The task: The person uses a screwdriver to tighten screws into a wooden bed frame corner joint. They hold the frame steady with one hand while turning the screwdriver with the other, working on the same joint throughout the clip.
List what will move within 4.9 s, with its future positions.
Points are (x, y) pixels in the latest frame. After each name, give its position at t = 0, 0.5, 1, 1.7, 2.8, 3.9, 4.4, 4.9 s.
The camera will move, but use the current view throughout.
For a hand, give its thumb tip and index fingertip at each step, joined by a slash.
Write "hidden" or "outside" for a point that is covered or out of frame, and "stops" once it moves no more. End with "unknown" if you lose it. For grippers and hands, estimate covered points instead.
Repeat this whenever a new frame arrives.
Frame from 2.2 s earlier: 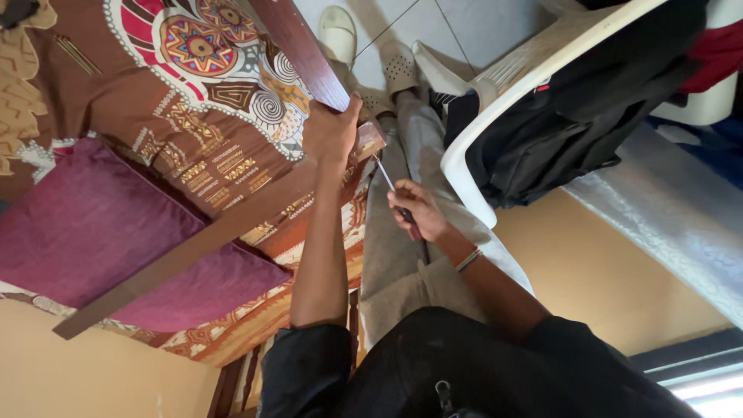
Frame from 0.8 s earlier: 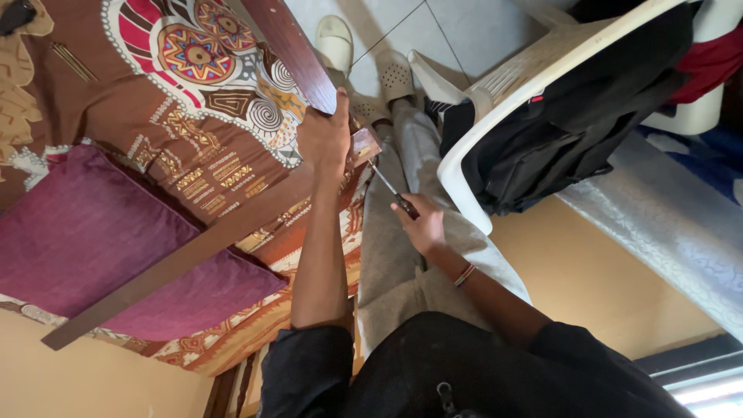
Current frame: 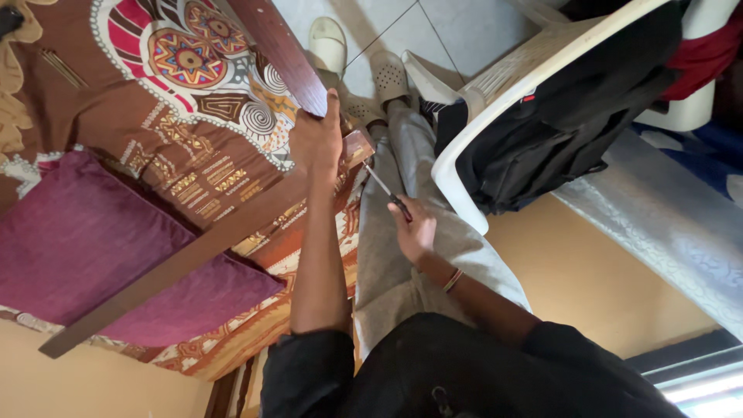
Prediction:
right hand: (391, 209)/(390, 205) (393, 204)/(395, 197) (390, 209)/(389, 203) (395, 202)/(395, 198) (393, 200)/(385, 201) (388, 194)/(381, 196) (395, 190)/(395, 181) (392, 184)/(383, 196)

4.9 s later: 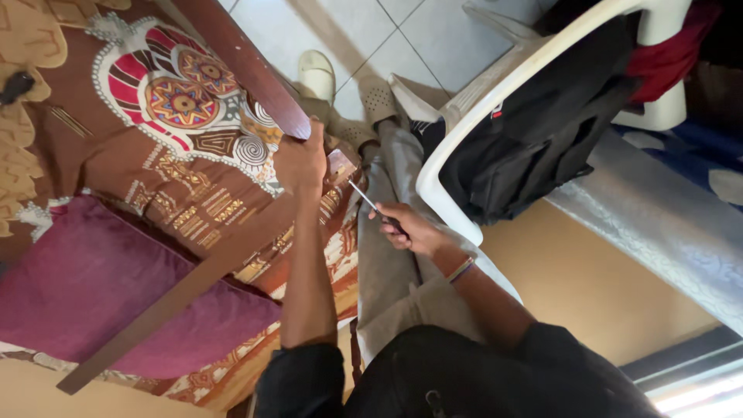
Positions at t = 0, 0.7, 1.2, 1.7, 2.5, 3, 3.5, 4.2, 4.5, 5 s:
L-shaped brown wooden bed frame piece: (338, 167) (337, 167) (343, 175) (343, 174) (338, 175) (342, 174) (341, 176) (341, 178) stops
long screwdriver with black and red handle: (376, 209) (368, 213) (376, 211) (376, 216) (367, 222) (372, 211) (371, 218) (373, 213) (371, 213) (373, 224)
right hand: (380, 210)/(373, 222) (377, 221)/(364, 228) (384, 219)/(382, 210) (383, 215)/(376, 235) (381, 220)/(366, 229) (376, 219)/(376, 216) (376, 215)/(365, 229) (376, 225)/(378, 219) (372, 217)/(380, 228) (381, 236)/(376, 237)

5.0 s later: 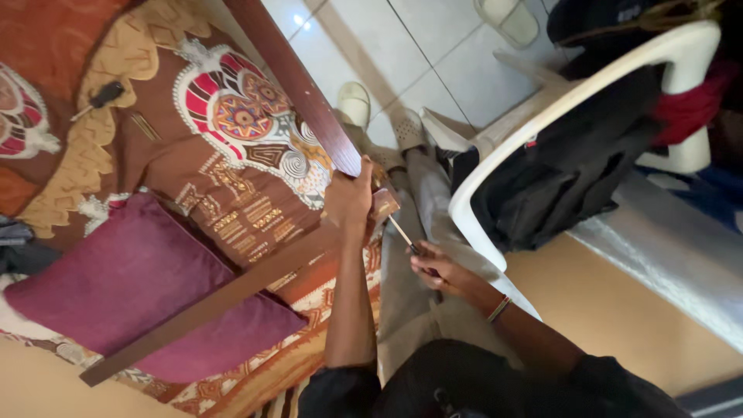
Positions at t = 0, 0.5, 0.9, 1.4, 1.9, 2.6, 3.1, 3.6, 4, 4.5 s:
L-shaped brown wooden bed frame piece: (382, 204) (382, 203) (380, 202) (381, 200) (380, 202) (364, 182) (365, 180) (373, 184) (375, 184) (378, 173)
long screwdriver with black and red handle: (410, 243) (406, 238) (405, 243) (408, 234) (404, 236) (393, 208) (394, 204) (397, 202) (396, 203) (405, 203)
left hand: (369, 159)/(348, 176) (369, 158)/(347, 174) (368, 159)/(346, 173) (366, 155)/(347, 174) (367, 153)/(346, 170) (342, 141)/(344, 158) (358, 142)/(345, 132) (370, 155)/(352, 142) (371, 155)/(354, 142) (389, 186)/(346, 136)
right hand: (417, 255)/(411, 255) (411, 247)/(415, 255) (417, 244)/(414, 262) (414, 246)/(415, 242) (412, 232)/(416, 251) (393, 213)/(391, 219) (396, 208)/(392, 216) (397, 202)/(394, 214) (396, 205)/(392, 217) (403, 211)/(401, 205)

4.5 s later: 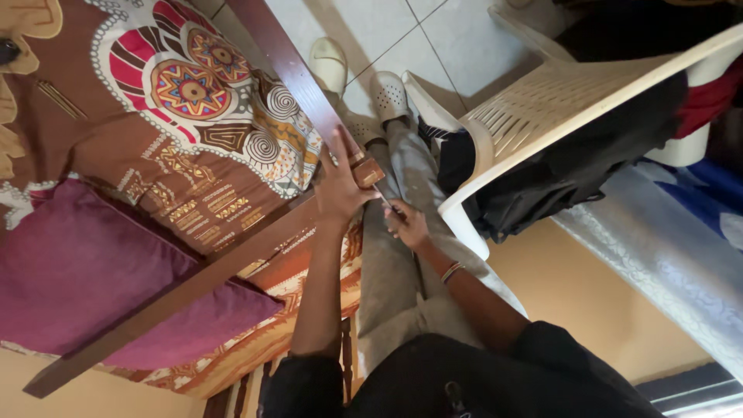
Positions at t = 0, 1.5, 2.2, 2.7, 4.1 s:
L-shaped brown wooden bed frame piece: (363, 175) (348, 171) (336, 171) (344, 153) (355, 166)
left hand: (375, 190)/(329, 134) (356, 207)/(369, 200) (291, 144)/(318, 107) (299, 132)/(340, 88) (247, 214)/(267, 197)
right hand: (387, 213)/(384, 207) (399, 225)/(403, 219) (390, 235)/(392, 216) (397, 211)/(397, 197) (403, 214)/(400, 205)

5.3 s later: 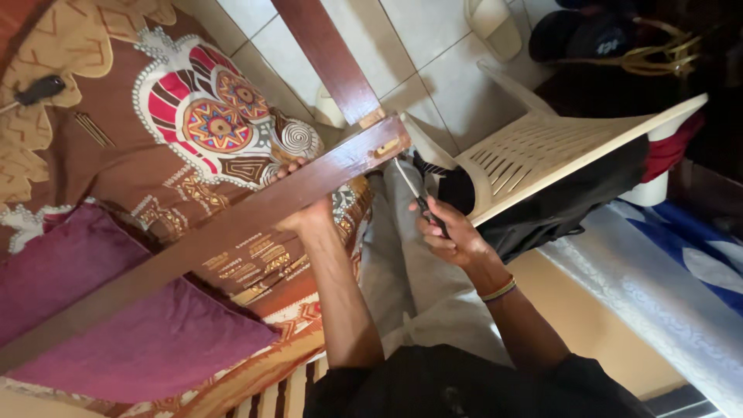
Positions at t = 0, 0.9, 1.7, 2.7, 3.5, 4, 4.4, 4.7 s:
L-shaped brown wooden bed frame piece: (371, 144) (391, 140) (378, 144) (360, 155) (380, 155) (386, 162) (376, 161) (373, 159)
left hand: (262, 192)/(278, 185) (265, 193)/(281, 182) (255, 192)/(269, 185) (266, 193)/(275, 189) (275, 198)/(292, 192) (283, 199)/(292, 192) (316, 211)/(292, 203) (403, 138)/(312, 85)
right hand: (435, 200)/(416, 209) (451, 212)/(425, 209) (433, 203)/(426, 222) (424, 209)/(412, 224) (431, 205)/(427, 200) (441, 199)/(425, 213) (430, 208)/(417, 205) (421, 215)/(413, 209)

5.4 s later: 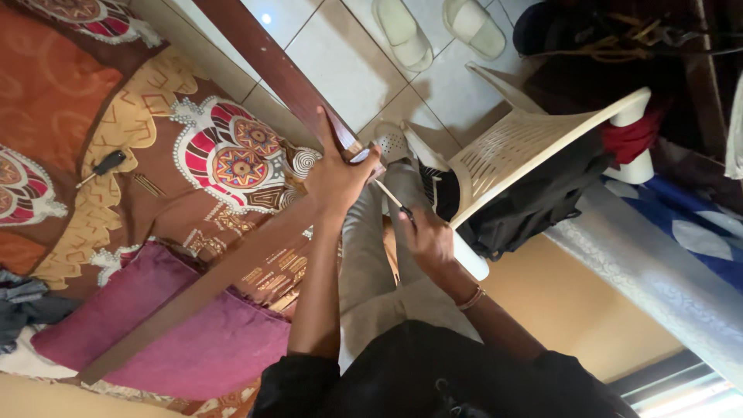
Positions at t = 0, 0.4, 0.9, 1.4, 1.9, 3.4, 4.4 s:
L-shaped brown wooden bed frame piece: (360, 163) (361, 162) (362, 158) (364, 164) (368, 184) (361, 209) (350, 215)
long screwdriver with black and red handle: (401, 206) (397, 207) (400, 194) (430, 178) (419, 165) (420, 156) (396, 164)
left hand: (378, 150)/(315, 108) (379, 147)/(314, 109) (367, 183)/(335, 115) (366, 183)/(328, 112) (285, 44)/(299, 55) (309, 85)/(308, 87) (305, 85)/(308, 88)
right hand: (403, 217)/(412, 217) (405, 208)/(406, 229) (406, 201)/(402, 215) (408, 200)/(414, 196) (380, 189)/(393, 178) (400, 176)/(402, 160) (381, 175)/(377, 167)

